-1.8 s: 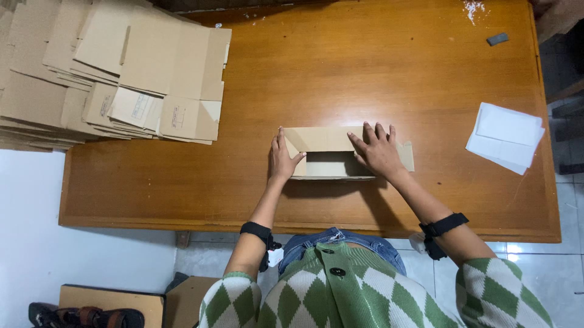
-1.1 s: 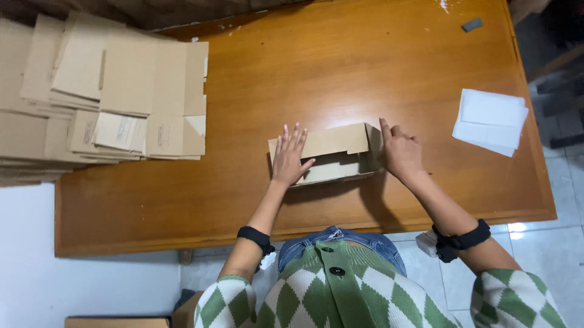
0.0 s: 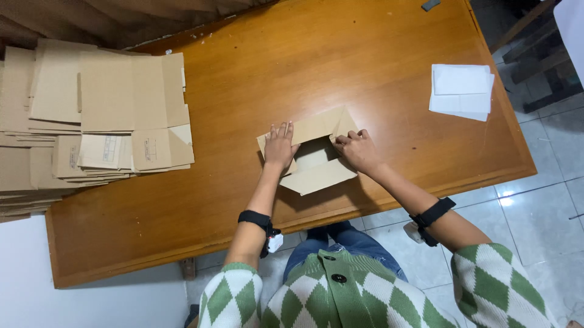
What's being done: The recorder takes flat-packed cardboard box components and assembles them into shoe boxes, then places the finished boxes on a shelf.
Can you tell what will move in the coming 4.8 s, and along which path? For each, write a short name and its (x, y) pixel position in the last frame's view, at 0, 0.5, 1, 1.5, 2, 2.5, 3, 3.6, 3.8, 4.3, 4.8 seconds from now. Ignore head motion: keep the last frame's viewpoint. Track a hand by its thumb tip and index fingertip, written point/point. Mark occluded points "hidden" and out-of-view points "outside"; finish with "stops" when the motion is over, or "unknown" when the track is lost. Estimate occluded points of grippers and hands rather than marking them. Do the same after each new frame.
brown cardboard shoe box: (313, 151) (316, 143) (321, 144) (320, 147) (320, 147) (320, 146) (320, 138) (319, 134) (323, 150) (330, 150) (326, 166)
left hand: (299, 145)/(290, 121) (293, 143)/(288, 125) (290, 170)/(291, 154) (297, 167)/(298, 156) (293, 168)/(291, 150) (302, 176)/(299, 157) (303, 170)/(296, 149) (284, 162)/(268, 142) (277, 152)/(266, 140) (283, 164)/(276, 147) (286, 149)/(280, 140)
right hand: (342, 151)/(337, 145) (351, 148)/(341, 135) (362, 158)/(357, 142) (361, 162)/(360, 151) (360, 155)/(358, 140) (348, 164)/(345, 143) (349, 155)/(346, 129) (359, 134)/(363, 110) (363, 119)/(367, 101) (366, 138)/(369, 98) (366, 121)/(370, 121)

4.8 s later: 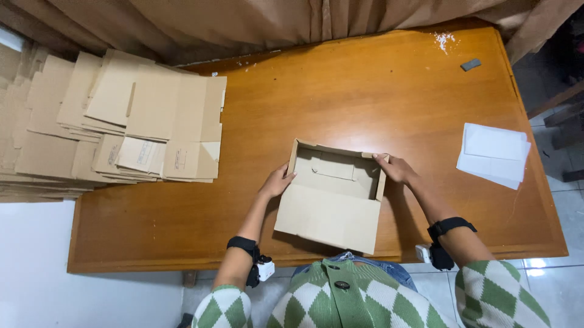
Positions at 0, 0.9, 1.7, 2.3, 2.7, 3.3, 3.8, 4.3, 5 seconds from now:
brown cardboard shoe box: (332, 193) (300, 176) (304, 171) (299, 170) (299, 170) (297, 174) (297, 167) (298, 172) (280, 178)
left hand: (295, 172)/(292, 163) (248, 163)/(254, 162) (297, 167)/(270, 155) (283, 173)/(269, 169) (285, 177)/(270, 170) (284, 183)/(267, 170) (289, 185)/(273, 167) (288, 194)/(271, 179) (299, 228)/(268, 196)
right hand: (374, 156)/(379, 156) (358, 177)/(364, 184) (328, 160)/(323, 152) (314, 159)/(316, 154) (314, 158)/(313, 155) (316, 161)/(313, 153) (321, 161)/(318, 141) (328, 166)/(318, 148) (322, 208)/(298, 158)

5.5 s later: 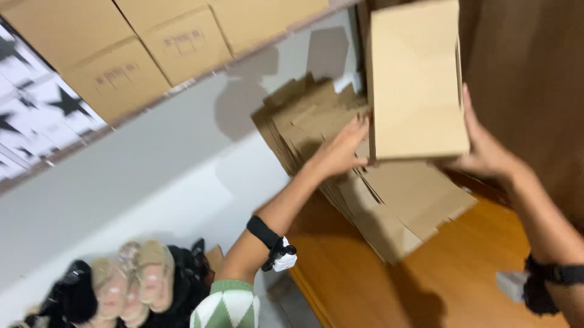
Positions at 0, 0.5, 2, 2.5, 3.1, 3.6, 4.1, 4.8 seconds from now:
brown cardboard shoe box: (417, 84) outside outside outside hidden hidden hidden hidden
brown cardboard shoe box blank: (415, 200) (415, 200) (415, 200) (415, 200) (415, 200) (415, 200) (366, 171) (392, 190)
left hand: (373, 166)/(372, 115) (321, 10)/outside outside outside (353, 12)/outside (333, 158)/(336, 147) (354, 187)/(352, 161) (375, 219)/(380, 186)
right hand: (434, 168)/(472, 84) outside outside outside (400, 46)/(397, 4) (388, 183)/(402, 167) (390, 196)/(408, 187) (398, 213)/(412, 208)

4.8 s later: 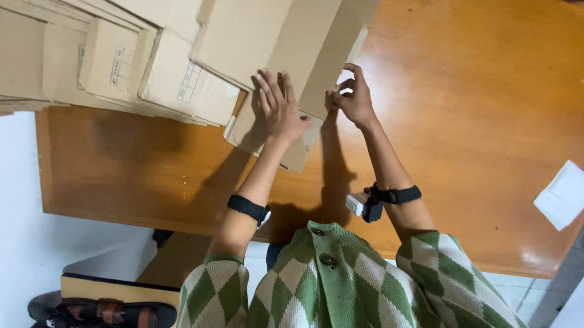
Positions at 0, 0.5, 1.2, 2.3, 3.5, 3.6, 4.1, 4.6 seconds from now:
brown cardboard shoe box blank: (297, 59) (373, 93) (550, 163) (503, 224) (452, 181) (457, 186) (452, 180) (458, 198)
flat cardboard box blank: hidden (259, 61) (279, 58) stops
left hand: (310, 119)/(283, 70) (352, 132)/(360, 95) (416, 125)/(461, 113) (385, 146)/(394, 136) (361, 128)/(348, 127) (365, 129)/(347, 123) (358, 137)/(346, 113) (351, 147)/(363, 131)
right hand: (330, 93)/(339, 70) (386, 119)/(388, 103) (479, 159)/(488, 132) (507, 147)/(512, 114) (451, 143)/(460, 125) (445, 145)/(474, 121) (436, 151)/(480, 117) (481, 155)/(467, 143)

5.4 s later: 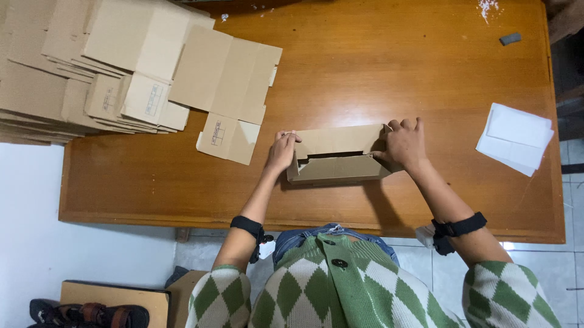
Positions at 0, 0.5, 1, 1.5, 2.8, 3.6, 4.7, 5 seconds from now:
brown cardboard shoe box blank: (339, 155) (342, 156) (340, 167) (342, 169) (356, 176) (353, 177) (349, 172) (346, 171)
left hand: (292, 133)/(299, 141) (292, 143)/(295, 135) (312, 171)/(295, 142) (314, 171)/(293, 137) (328, 174)/(316, 147) (329, 173)/(317, 147) (318, 193)/(310, 169) (324, 196)/(323, 180)
right hand: (373, 158)/(387, 139) (371, 171)/(374, 137) (380, 187)/(377, 144) (378, 192)/(382, 147) (399, 185)/(398, 164) (387, 188)/(377, 174) (385, 184)/(379, 166) (367, 192)/(359, 170)

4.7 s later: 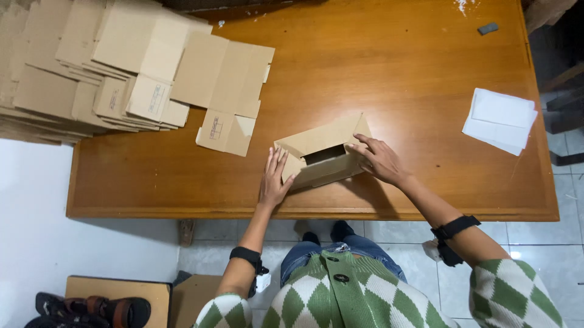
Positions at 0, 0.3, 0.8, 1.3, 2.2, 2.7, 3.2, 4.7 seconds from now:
brown cardboard shoe box blank: (323, 152) (321, 153) (319, 151) (318, 139) (325, 149) (320, 152) (321, 155) (312, 139)
left hand: (295, 174)/(286, 151) (302, 178)/(301, 162) (305, 185)/(302, 165) (275, 165)/(248, 142) (286, 167)/(270, 135) (270, 132)/(264, 127) (269, 125)/(272, 108) (268, 124)/(273, 111)
right hand: (359, 163)/(351, 144) (342, 171)/(333, 150) (340, 173)/(332, 152) (358, 161)/(371, 122) (363, 147)/(364, 123) (358, 118)/(373, 118) (353, 116)/(359, 91) (341, 169)/(325, 159)

